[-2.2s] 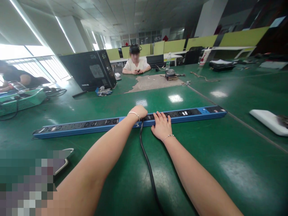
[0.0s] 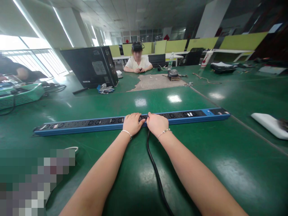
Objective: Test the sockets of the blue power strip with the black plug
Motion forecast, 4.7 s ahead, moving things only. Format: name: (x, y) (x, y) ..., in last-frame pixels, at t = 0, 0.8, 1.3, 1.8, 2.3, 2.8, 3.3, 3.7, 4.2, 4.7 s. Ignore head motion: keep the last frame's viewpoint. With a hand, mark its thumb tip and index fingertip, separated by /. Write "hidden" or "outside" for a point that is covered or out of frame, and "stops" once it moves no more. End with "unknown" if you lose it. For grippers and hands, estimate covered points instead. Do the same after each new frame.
black plug with cord: (148, 118) (150, 116) (175, 104) (181, 113) (181, 115) (180, 114) (204, 103) (202, 110) stops
right hand: (148, 118)/(148, 115) (150, 118)/(152, 118) (176, 102)/(177, 104) (181, 110)/(184, 113) (179, 113)/(183, 114) (179, 113)/(182, 116) (204, 100)/(208, 106) (202, 109)/(207, 112) (201, 111)/(206, 113) (200, 112)/(204, 114)

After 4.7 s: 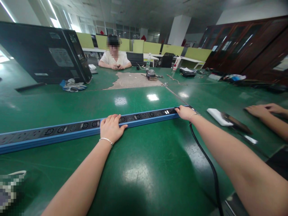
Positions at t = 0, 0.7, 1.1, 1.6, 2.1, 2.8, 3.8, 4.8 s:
black plug with cord: (177, 109) (182, 108) (181, 109) (183, 107) (177, 108) (177, 110) (160, 111) (159, 113)
right hand: (175, 109)/(178, 112) (181, 107)/(184, 110) (181, 109)/(184, 110) (182, 105)/(185, 109) (176, 108)/(179, 111) (175, 109)/(179, 112) (160, 108)/(164, 114) (157, 112)/(163, 118)

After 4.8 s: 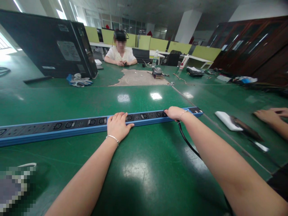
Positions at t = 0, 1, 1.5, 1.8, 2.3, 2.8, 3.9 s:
black plug with cord: (166, 113) (152, 112) (143, 114) (138, 115) (138, 115) hidden (142, 98)
left hand: (133, 123)/(128, 114) (133, 123)/(128, 114) (132, 124)/(128, 114) (133, 124)/(128, 114) (133, 123)/(128, 114) (132, 124)/(128, 114) (109, 126)/(101, 115)
right hand: (164, 112)/(169, 118) (153, 109)/(155, 118) unknown

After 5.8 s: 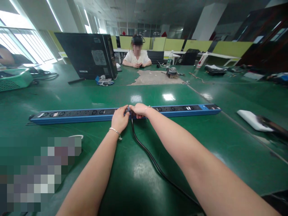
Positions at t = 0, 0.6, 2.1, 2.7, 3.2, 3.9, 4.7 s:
black plug with cord: (130, 110) (130, 110) (106, 110) (107, 110) (107, 109) (129, 109) (129, 111)
left hand: (127, 112)/(127, 107) (133, 108)/(131, 108) (110, 109)/(107, 109) (111, 109)/(108, 109) (110, 108)/(106, 108) (131, 106)/(128, 107) (134, 108)/(130, 108)
right hand: (132, 106)/(136, 115) (156, 112)/(154, 107) (152, 114)/(153, 108) (153, 117)/(153, 108) (159, 114)/(157, 107) (164, 111)/(161, 111) (168, 114)/(165, 108)

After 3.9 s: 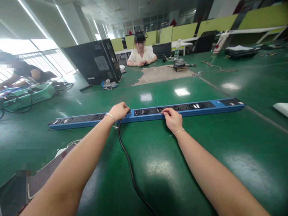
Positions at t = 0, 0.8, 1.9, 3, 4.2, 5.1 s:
black plug with cord: (128, 112) (127, 114) (148, 110) (151, 111) (149, 111) (190, 105)
left hand: (128, 109)/(127, 110) (132, 111)/(129, 110) (152, 106)/(150, 107) (154, 107)/(151, 105) (149, 115)/(147, 108) (152, 117)/(146, 108)
right hand: (164, 112)/(162, 112) (170, 114)/(166, 108) (170, 121)/(169, 108) (171, 120)/(169, 108) (151, 112)/(148, 108) (191, 102)/(190, 99)

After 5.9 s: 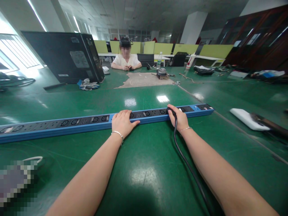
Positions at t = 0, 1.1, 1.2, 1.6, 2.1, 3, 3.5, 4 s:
black plug with cord: (170, 111) (191, 106) (192, 106) (191, 106) (195, 106) (202, 105) (197, 107) (194, 106)
right hand: (169, 111)/(167, 106) (192, 104)/(191, 101) stops

